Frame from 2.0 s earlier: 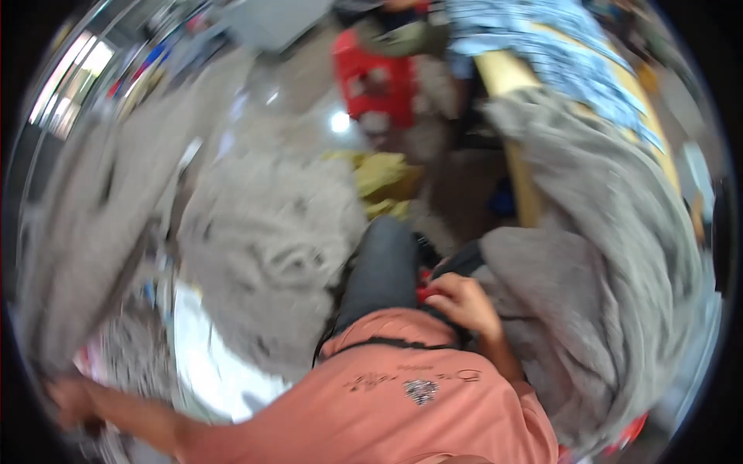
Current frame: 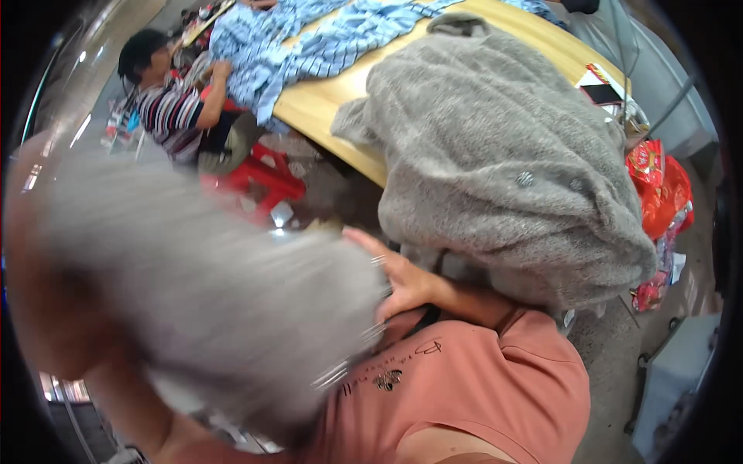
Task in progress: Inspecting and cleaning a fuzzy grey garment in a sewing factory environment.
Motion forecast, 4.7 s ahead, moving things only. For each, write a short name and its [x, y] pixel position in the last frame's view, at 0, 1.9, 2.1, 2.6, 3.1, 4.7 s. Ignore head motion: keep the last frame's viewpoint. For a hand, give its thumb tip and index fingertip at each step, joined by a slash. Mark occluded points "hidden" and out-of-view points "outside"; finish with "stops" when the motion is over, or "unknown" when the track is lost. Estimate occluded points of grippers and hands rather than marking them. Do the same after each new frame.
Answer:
fuzzy grey knit cardigan: [221, 284] [362, 286] [358, 278] [357, 290] [355, 290] [348, 272]
left hand: [194, 173]/[201, 111] [304, 323]/[299, 318] [365, 305]/[346, 281] [312, 325]/[322, 306] [383, 320]/[362, 296] [214, 87]/[182, 82]
right hand: [371, 293]/[365, 223] [415, 261]/[390, 259] [408, 272]/[388, 272] [385, 208]/[360, 215] [414, 269]/[402, 282] [387, 204]/[379, 214]

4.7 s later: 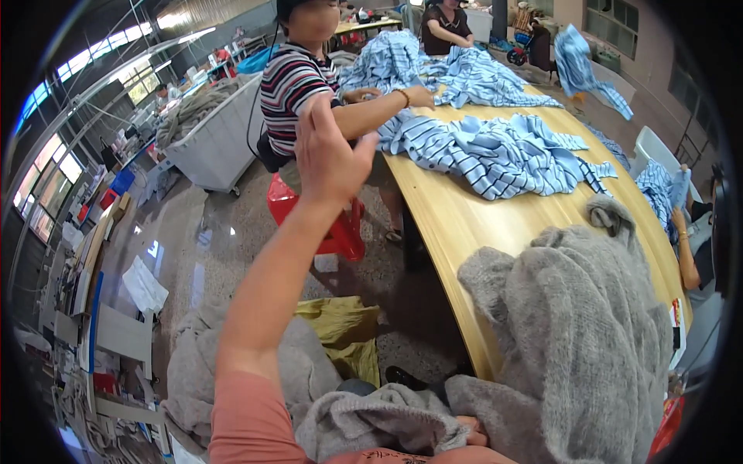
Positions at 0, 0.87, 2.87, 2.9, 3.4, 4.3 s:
fuzzy grey knit cardigan: [383, 422] [359, 454] [386, 432] [386, 431] [405, 433] [375, 429]
left hand: [368, 133]/[330, 92] [453, 433]/[472, 403] outside/[358, 457] outside/[363, 456] [383, 459]/[398, 441] [391, 457]/[395, 452]
right hand: [460, 381]/[444, 380] [444, 451]/[417, 443] outside outside/[412, 463] outside [410, 458]/[408, 451]

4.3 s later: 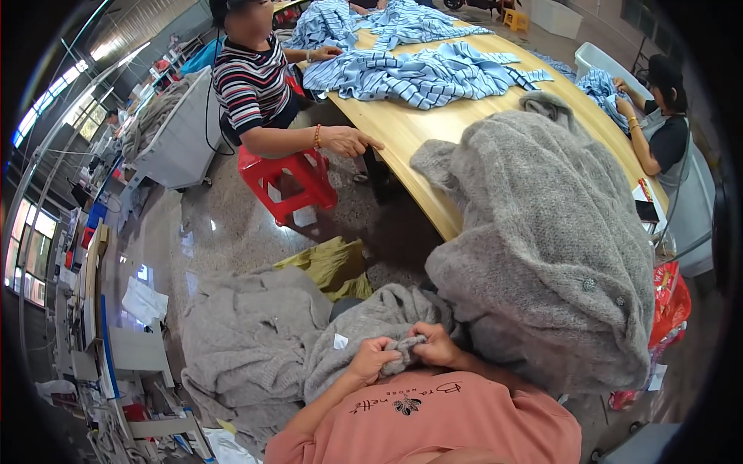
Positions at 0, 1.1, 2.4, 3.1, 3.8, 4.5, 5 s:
fuzzy grey knit cardigan: [374, 327] [381, 322] [372, 326] [362, 330] [360, 332] [383, 317] [393, 324]
left hand: [398, 355]/[400, 349] [395, 348]/[398, 347] [384, 344]/[390, 337] [395, 330]/[394, 324] [389, 347]/[391, 345] [390, 342]/[392, 339] [358, 313]/[362, 305]
right hand: [415, 349]/[411, 341] [404, 353]/[400, 345] [399, 344]/[399, 339] [412, 314]/[405, 306] [397, 343]/[396, 339] [401, 333]/[401, 334] [414, 332]/[410, 324]

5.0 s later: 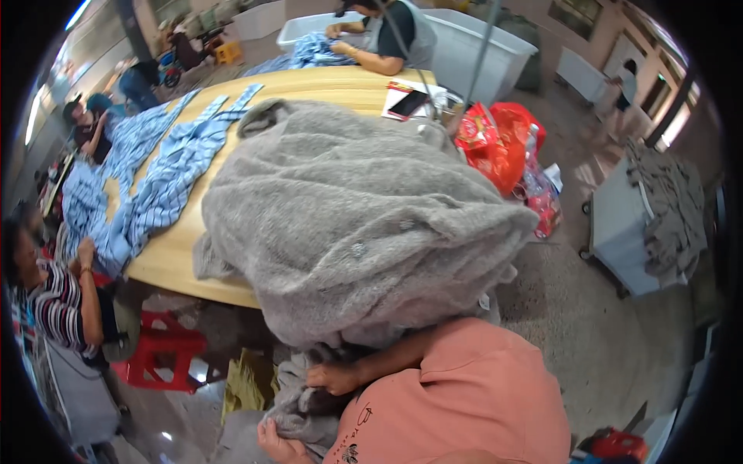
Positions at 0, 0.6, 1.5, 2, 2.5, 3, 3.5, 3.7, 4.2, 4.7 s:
fuzzy grey knit cardigan: [302, 400] [288, 391] [278, 422] [277, 423] [275, 425] [301, 422] [296, 415] [291, 413] [296, 424] [292, 416]
left hand: [271, 420]/[268, 411] [287, 408]/[284, 401] [298, 411]/[296, 409] [291, 413]/[287, 412] [286, 425]/[281, 418] outside [308, 413]/[297, 409] [318, 411]/[316, 407] [326, 411]/[325, 410] [322, 410]/[321, 406]
right hand: [323, 388]/[312, 387] [312, 391]/[293, 394] [315, 396]/[300, 402] [309, 398]/[295, 401] [305, 388]/[290, 389] [328, 367]/[326, 370] [331, 371]/[328, 371] [333, 384]/[319, 382] [324, 411]/[325, 407] [315, 408]/[317, 403]

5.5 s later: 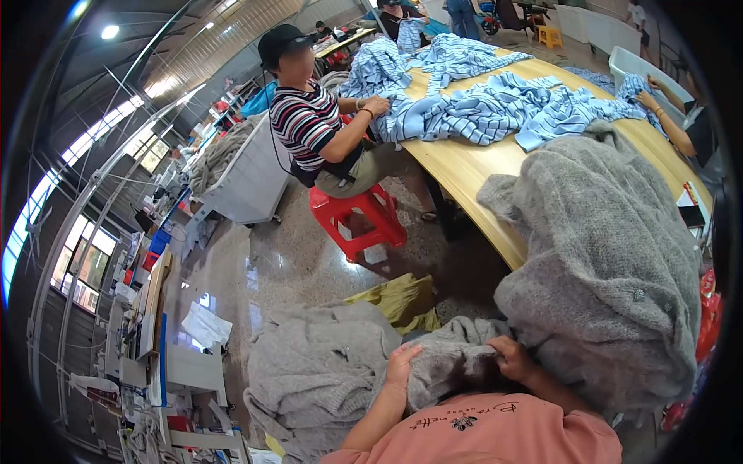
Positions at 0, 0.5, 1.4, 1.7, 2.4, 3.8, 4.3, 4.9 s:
fuzzy grey knit cardigan: [447, 357] [453, 355] [435, 352] [433, 352] [432, 349] [432, 349] [445, 349] [449, 348]
left hand: [418, 347]/[421, 342] [415, 343]/[422, 339] [470, 356]/[473, 357] [467, 357]/[469, 359] [468, 354]/[473, 354] [461, 360]/[462, 355] [457, 363]/[457, 360] [453, 354]/[454, 352]
right hand: [494, 357]/[488, 346] [483, 361]/[479, 353] [476, 373]/[473, 369] [480, 373]/[473, 369] [476, 370]/[470, 367] [473, 359]/[467, 354] [471, 366]/[469, 362] [464, 358]/[467, 357]

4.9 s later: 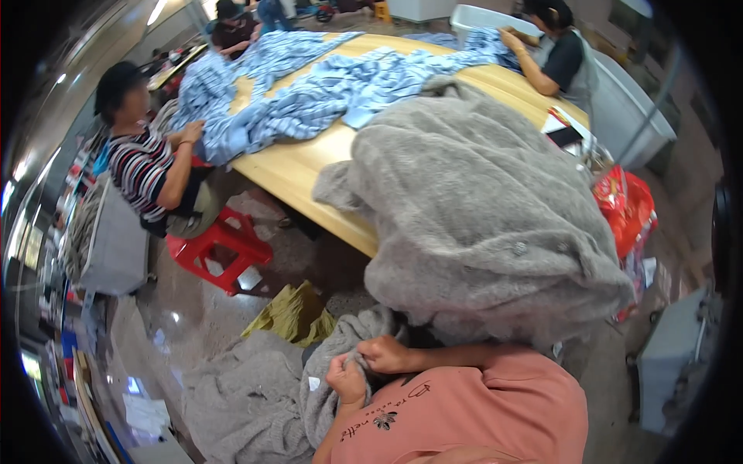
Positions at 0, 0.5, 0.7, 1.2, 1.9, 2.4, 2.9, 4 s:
fuzzy grey knit cardigan: [346, 354] [346, 352] [343, 363] [334, 367] [346, 361] [348, 360] [349, 342] [336, 356]
left hand: [352, 358]/[352, 355] [332, 376]/[332, 368] [319, 402]/[320, 393] [363, 385]/[362, 382] [306, 373]/[307, 368] [290, 374]/[286, 363] [352, 360]/[354, 355] [347, 368]/[347, 362]
right hand: [365, 357]/[367, 354] [365, 358]/[369, 354] [372, 364]/[367, 360] [359, 381]/[361, 378] [389, 349]/[378, 346] [380, 354]/[374, 346] [366, 372]/[365, 369] [363, 365]/[355, 362]

